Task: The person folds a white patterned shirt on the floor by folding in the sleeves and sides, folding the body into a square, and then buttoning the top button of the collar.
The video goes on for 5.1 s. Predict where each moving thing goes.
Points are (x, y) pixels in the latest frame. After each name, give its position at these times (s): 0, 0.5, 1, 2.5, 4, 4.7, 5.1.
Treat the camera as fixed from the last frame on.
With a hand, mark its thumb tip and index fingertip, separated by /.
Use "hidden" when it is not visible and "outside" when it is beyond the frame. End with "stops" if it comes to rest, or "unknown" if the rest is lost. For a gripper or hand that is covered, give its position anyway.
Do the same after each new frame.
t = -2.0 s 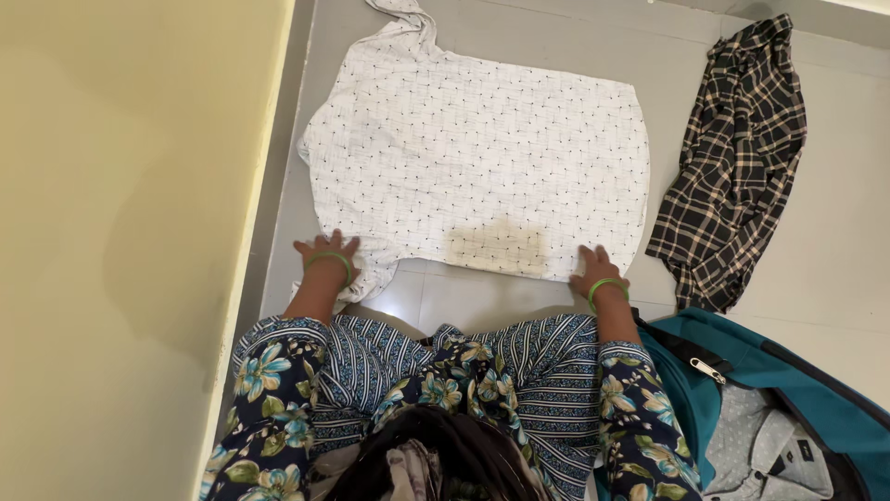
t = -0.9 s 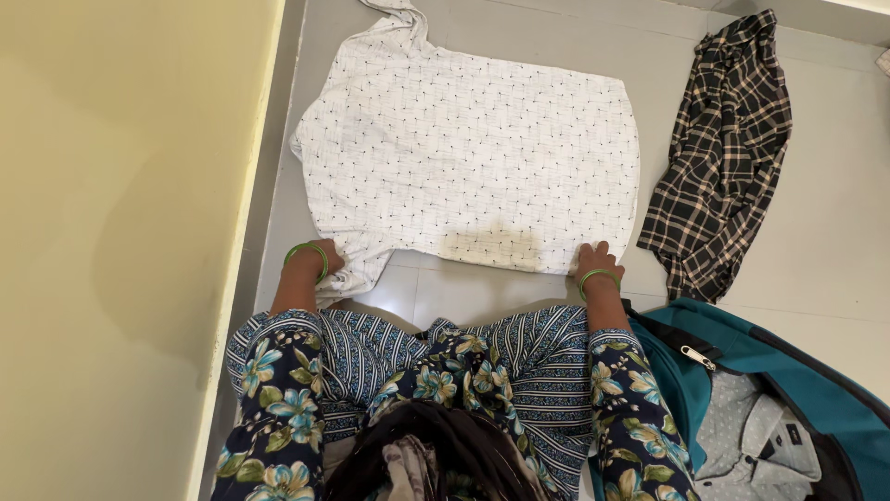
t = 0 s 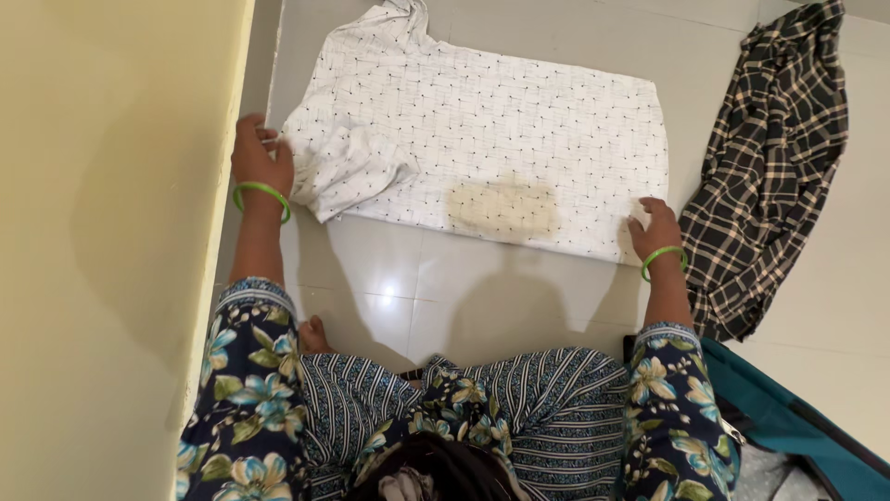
white patterned shirt: (476, 145) (464, 148) (463, 146) (469, 144) (464, 161) stops
left hand: (283, 144)/(263, 119) (296, 214)/(294, 177) (298, 188)/(293, 185) (325, 178)/(311, 173) (307, 193)/(279, 190) (340, 261)/(348, 220) (307, 247)/(305, 207)
right hand: (631, 220)/(645, 201) (625, 247)/(650, 235) (636, 238)/(649, 239) (635, 228)/(649, 227) (635, 237)/(652, 236) (566, 259)/(583, 222) (594, 251)/(619, 222)

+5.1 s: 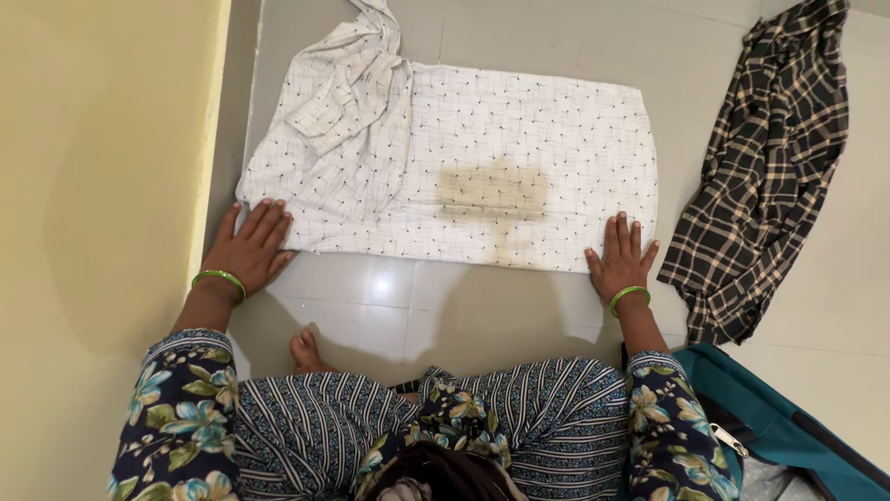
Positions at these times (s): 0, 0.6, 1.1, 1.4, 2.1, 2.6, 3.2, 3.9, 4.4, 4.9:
white patterned shirt: (451, 164) (455, 160) (464, 159) (465, 152) (467, 165) (463, 181) (457, 172) (448, 168) (450, 163) (448, 159)
left hand: (289, 255)/(285, 214) (388, 255)/(395, 210) (344, 240)/(341, 193) (310, 222)/(302, 183) (352, 162)/(341, 144) (377, 163)/(384, 145) (428, 273)/(426, 248) (333, 216)/(300, 207) (320, 223)/(311, 210) (327, 230)/(306, 215)
right hand: (588, 248)/(614, 217) (524, 248)/(539, 206) (591, 236)/(618, 202) (623, 249)/(652, 232) (556, 251)/(580, 223) (515, 271)/(500, 257) (484, 280)/(486, 258) (606, 237)/(625, 217) (614, 229)/(639, 205) (610, 232)/(636, 209)

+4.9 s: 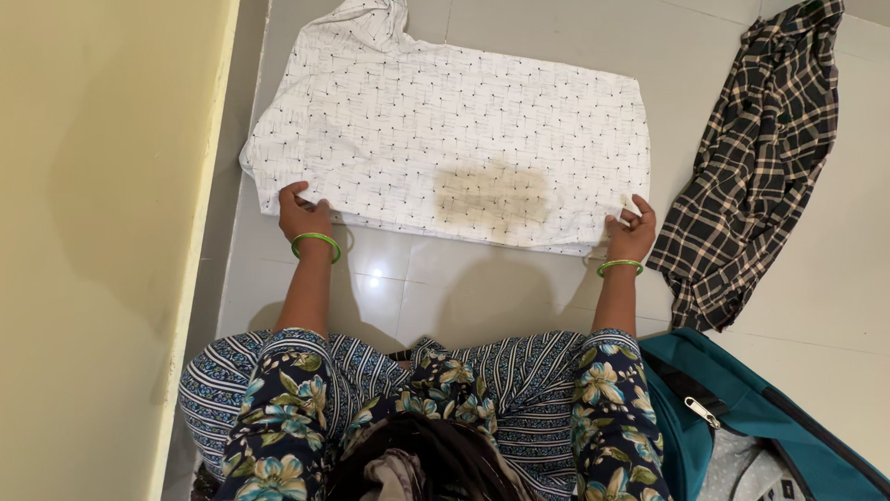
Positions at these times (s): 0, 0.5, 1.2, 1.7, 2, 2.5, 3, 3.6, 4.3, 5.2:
white patterned shirt: (451, 139) (450, 139) (459, 136) (454, 132) (455, 138) (457, 152) (456, 222) (458, 226) (452, 219) (464, 223)
left hand: (327, 205)/(306, 188) (296, 188)/(266, 184) (433, 212)/(433, 169) (379, 184)/(363, 143) (416, 186)/(410, 144) (392, 190)/(383, 145) (410, 216)/(409, 192) (329, 162)/(319, 122) (284, 146)/(250, 127) (325, 179)/(329, 169)
right hand: (606, 220)/(633, 198) (610, 216)/(633, 202) (522, 216)/(541, 175) (605, 200)/(616, 174) (545, 208)/(558, 176) (545, 227)/(564, 191) (493, 252)/(497, 214) (620, 210)/(650, 193) (602, 199)/(628, 177) (575, 199)/(596, 175)

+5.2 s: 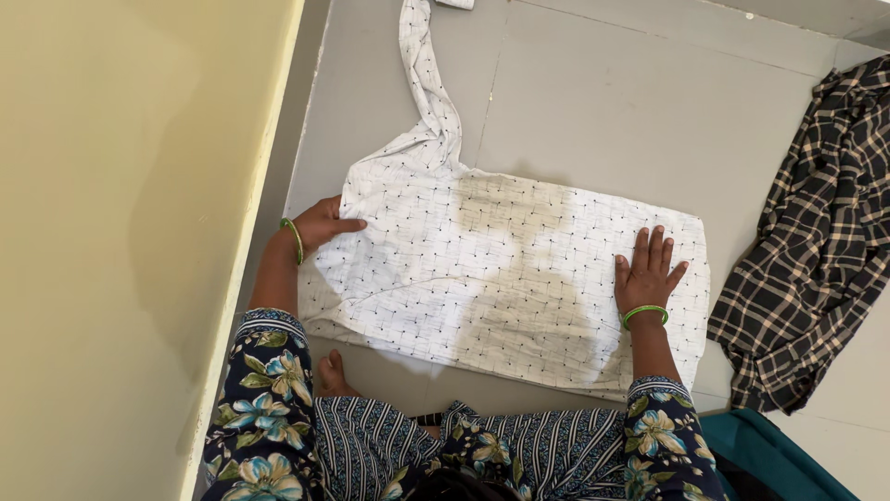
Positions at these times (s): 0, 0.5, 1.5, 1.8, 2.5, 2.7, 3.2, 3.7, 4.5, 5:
left hand: (365, 227)/(370, 214) (372, 215)/(366, 201) (352, 233)/(341, 213) (350, 215)/(329, 221) (332, 196)/(320, 202) (337, 205)/(315, 219) (322, 209)/(319, 203) (327, 205)/(320, 198) (320, 209)/(308, 198) (457, 252)/(479, 243)
right hand: (621, 256)/(646, 231) (620, 258)/(645, 233) (618, 259)/(643, 233) (618, 258)/(643, 232) (618, 260)/(643, 234) (621, 259)/(646, 233) (617, 259)/(642, 233) (615, 258)/(641, 232) (618, 260)/(644, 234) (505, 280)/(516, 240)

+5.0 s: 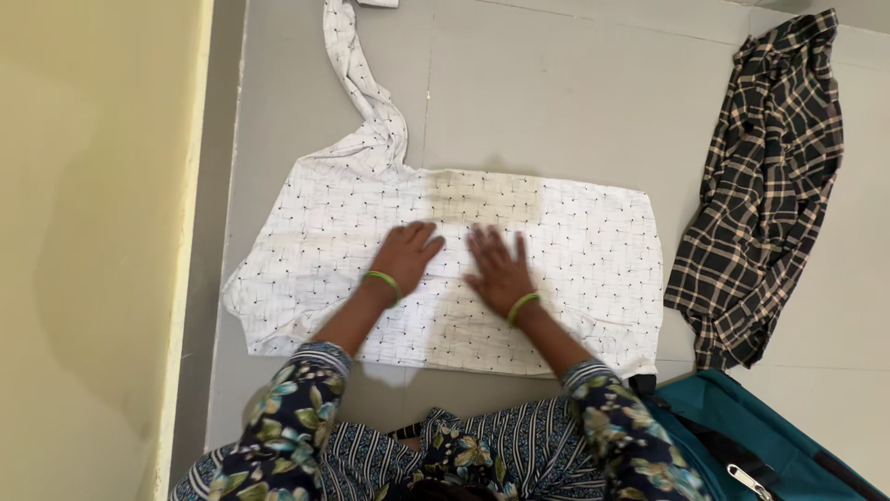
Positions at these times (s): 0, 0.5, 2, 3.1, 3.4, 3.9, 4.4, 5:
white patterned shirt: (448, 267) (452, 261) (448, 272) (445, 290) (449, 277) (453, 279) (456, 280) (465, 295)
left hand: (417, 252)/(438, 240) (394, 208)/(399, 184) (286, 196)/(287, 184) (299, 188)/(296, 170) (369, 165)/(354, 135) (364, 234)/(360, 231) (422, 212)/(420, 202) (445, 318)/(439, 309)
right hand: (468, 273)/(474, 232) (537, 253)/(553, 212) (647, 252)/(638, 252) (630, 272)/(634, 242) (619, 234)/(637, 205) (557, 248)/(557, 235) (539, 297)/(541, 285) (480, 351)/(492, 318)

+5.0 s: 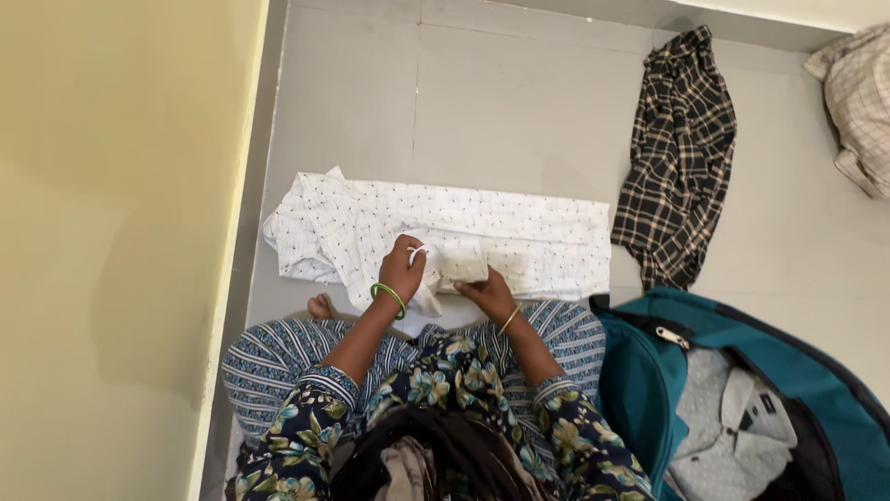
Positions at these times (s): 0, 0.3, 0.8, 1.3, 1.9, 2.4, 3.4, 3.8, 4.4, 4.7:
left hand: (423, 252)/(417, 247) (426, 272)/(420, 258) (449, 303)/(438, 282) (456, 322)/(450, 307) (379, 232)/(367, 224) (355, 214)/(350, 205) (319, 193)/(308, 192) (320, 197)/(306, 199) (316, 189)/(286, 168) (407, 220)/(396, 193)
right hand: (456, 287)/(464, 263) (469, 284)/(470, 278) (457, 305)/(459, 302) (454, 319)/(461, 314) (452, 379)/(457, 366) (592, 261)/(600, 251) (570, 231)/(581, 223) (564, 231)/(571, 220) (573, 230)/(571, 223) (493, 240)/(497, 212)

